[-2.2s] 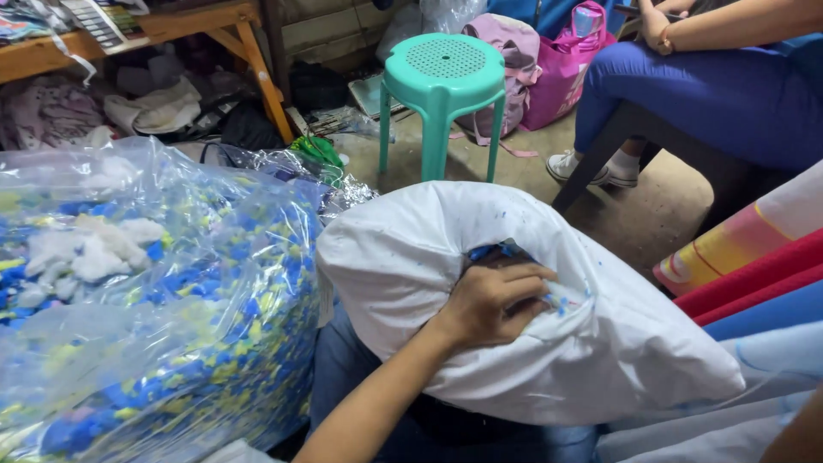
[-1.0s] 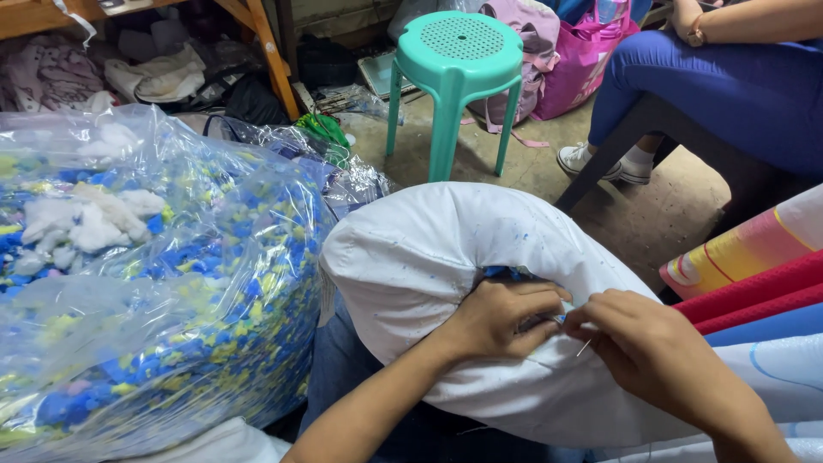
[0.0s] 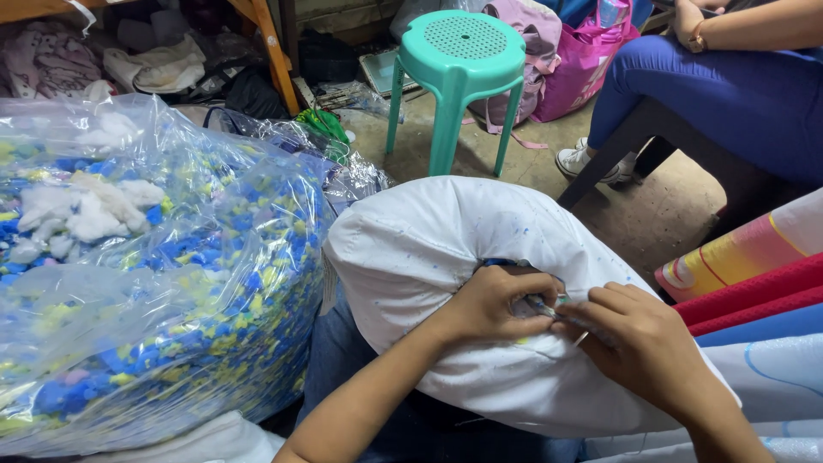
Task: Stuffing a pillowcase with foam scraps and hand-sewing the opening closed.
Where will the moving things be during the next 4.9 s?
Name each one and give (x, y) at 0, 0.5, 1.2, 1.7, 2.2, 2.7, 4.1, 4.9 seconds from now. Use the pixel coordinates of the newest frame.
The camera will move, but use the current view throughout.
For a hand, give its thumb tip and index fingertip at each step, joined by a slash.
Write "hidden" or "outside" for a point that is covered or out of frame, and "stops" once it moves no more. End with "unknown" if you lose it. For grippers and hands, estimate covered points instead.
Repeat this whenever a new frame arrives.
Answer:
white foam-stuffed pillowcase: (517, 306) (523, 307) (528, 311) (529, 310) (528, 313) (519, 310) (508, 294) (499, 302)
sewing needle with white thread: (581, 338) (570, 329) (556, 317) (623, 328) (592, 332) hidden hidden hidden
left hand: (554, 320)/(554, 305) (556, 320)/(560, 281) (565, 327)/(568, 264) (572, 330)/(560, 305) (580, 347)/(562, 309) (544, 330)/(544, 302) (558, 303)/(536, 292) (536, 321)/(546, 285)
right hand: (564, 328)/(557, 314) (541, 341)/(546, 345) (567, 306)/(551, 300) (588, 325)/(635, 340) (586, 342)/(613, 329) (560, 334)/(582, 306) (583, 292)/(587, 293) (565, 306)/(572, 304)

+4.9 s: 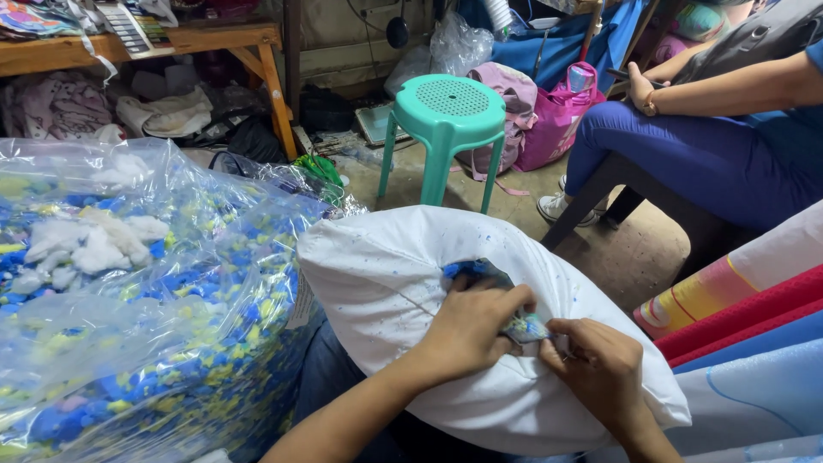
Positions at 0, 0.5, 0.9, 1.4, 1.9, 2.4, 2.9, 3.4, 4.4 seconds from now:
white foam-stuffed pillowcase: (486, 328) (487, 327) (487, 331) (488, 342) (478, 338) (472, 340) (475, 339) (476, 337) (508, 328)
sewing needle with white thread: hidden (567, 363) (571, 377) (578, 360) (585, 344) (592, 328) (586, 327) hidden hidden
left hand: (520, 346)/(527, 312) (519, 326)/(547, 313) (534, 349)/(539, 320) (512, 353)/(537, 340) (510, 357)/(534, 343) (505, 357)/(529, 352) (507, 357)/(528, 354) (532, 371)/(530, 351) (551, 345)/(552, 339)
right hand: (545, 331)/(551, 329) (550, 329)/(554, 331) (549, 344)/(557, 339) (602, 380)/(585, 332) (577, 351)/(563, 349) (589, 332)/(561, 334) (562, 344)/(554, 342) (560, 346)/(551, 340) (577, 349)/(563, 341)

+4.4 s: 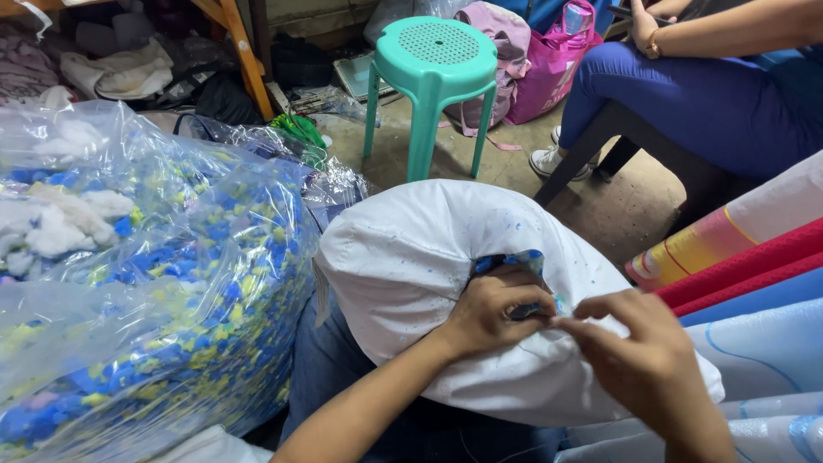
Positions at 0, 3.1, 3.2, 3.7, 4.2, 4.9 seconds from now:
white foam-stuffed pillowcase: (504, 304) (455, 292) (456, 296) (479, 312) (474, 321) (468, 323)
left hand: (549, 318)/(551, 313) (485, 305)/(491, 247) (493, 316)/(497, 256) (496, 332)/(515, 311) (490, 339)/(512, 329) (482, 336)/(496, 341)
right hand: (578, 323)/(563, 317) (566, 384)/(531, 334) (527, 324)/(509, 310) (564, 326)/(536, 315) (571, 343)/(540, 331) (545, 317)/(531, 318)

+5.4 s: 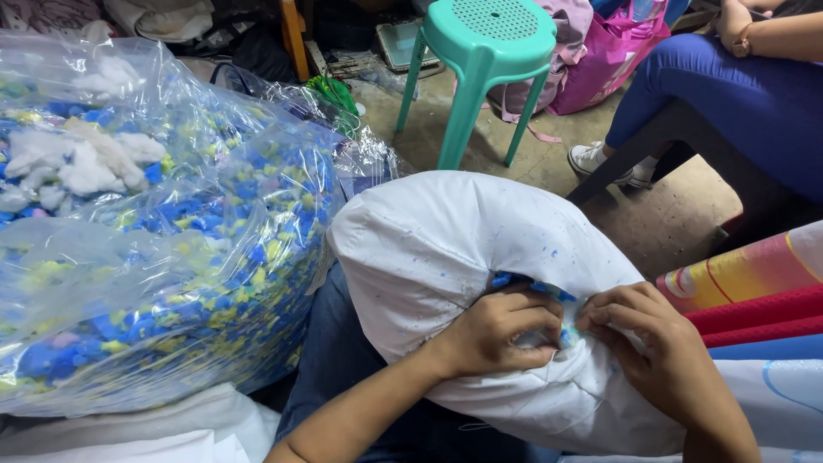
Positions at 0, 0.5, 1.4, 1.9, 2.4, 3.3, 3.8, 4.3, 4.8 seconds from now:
white foam-stuffed pillowcase: (517, 314) (523, 312) (533, 312) (542, 316) (549, 309) (522, 304) (544, 303) (544, 309) (545, 311)
sewing needle with white thread: hidden hidden (581, 371) (602, 378) (595, 371) (577, 365) hidden hidden hidden
left hand: (555, 343)/(556, 336) (562, 344)/(566, 336) (588, 362)/(582, 333) (609, 365)/(614, 342) (607, 360)/(606, 338) (589, 345)/(585, 327) (581, 320)/(592, 315) (561, 307)/(586, 303) (556, 312)/(585, 304)
right hand: (592, 330)/(581, 328) (586, 336)/(581, 334) (805, 428)/(793, 396) unknown

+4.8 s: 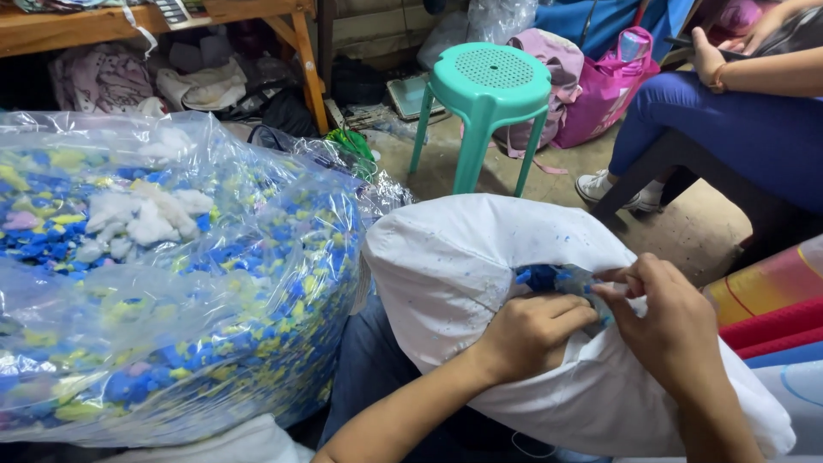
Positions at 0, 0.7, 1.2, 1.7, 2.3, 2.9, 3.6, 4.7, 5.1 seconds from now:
sewing needle with white thread: hidden hidden hidden hidden hidden hidden (651, 395) (629, 337) (630, 360)
left hand: (569, 325)/(594, 316) (569, 344)/(561, 320) (583, 326)/(562, 320) (597, 335)/(585, 315) (611, 324)/(590, 311) (575, 299)/(580, 304) (600, 353)/(624, 326) (590, 301)/(613, 292) (592, 301)/(612, 291)
right hand: (603, 290)/(641, 299) (542, 279)/(579, 300) (564, 282)/(574, 283) (624, 326)/(635, 344) (622, 358)/(665, 368) (616, 362)/(652, 358) (649, 391)/(670, 399) (631, 335)/(662, 357) (644, 353)/(658, 378)

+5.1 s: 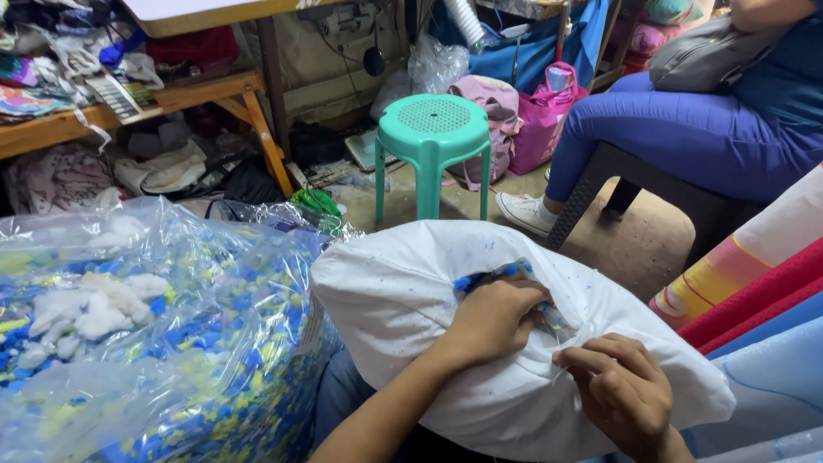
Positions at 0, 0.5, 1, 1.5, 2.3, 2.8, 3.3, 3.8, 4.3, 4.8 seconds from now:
white foam-stuffed pillowcase: (509, 340) (493, 344) (475, 348) (470, 348) (467, 355) (467, 355) (467, 355) (464, 352) (475, 358) (483, 363)
sewing needle with white thread: (561, 370) (567, 356) (574, 342) (557, 325) (554, 324) (558, 321) hidden hidden hidden hidden
left hand: (529, 318)/(547, 306) (529, 331)/(548, 316) (508, 349)/(521, 335) (512, 345)/(523, 330) (538, 362)/(542, 360) (548, 366)/(539, 344) (491, 326)/(492, 323) (480, 347)/(500, 341) (508, 381)/(510, 352) (509, 366)/(511, 371)
right hand: (570, 362)/(589, 384) (597, 389)/(639, 375) (567, 354)/(556, 349) (572, 370)/(559, 285) (558, 367)/(562, 285) (557, 365)/(566, 283) (673, 330)/(627, 293) (599, 331)/(594, 324) (542, 359)/(542, 359) (540, 358)/(560, 372)

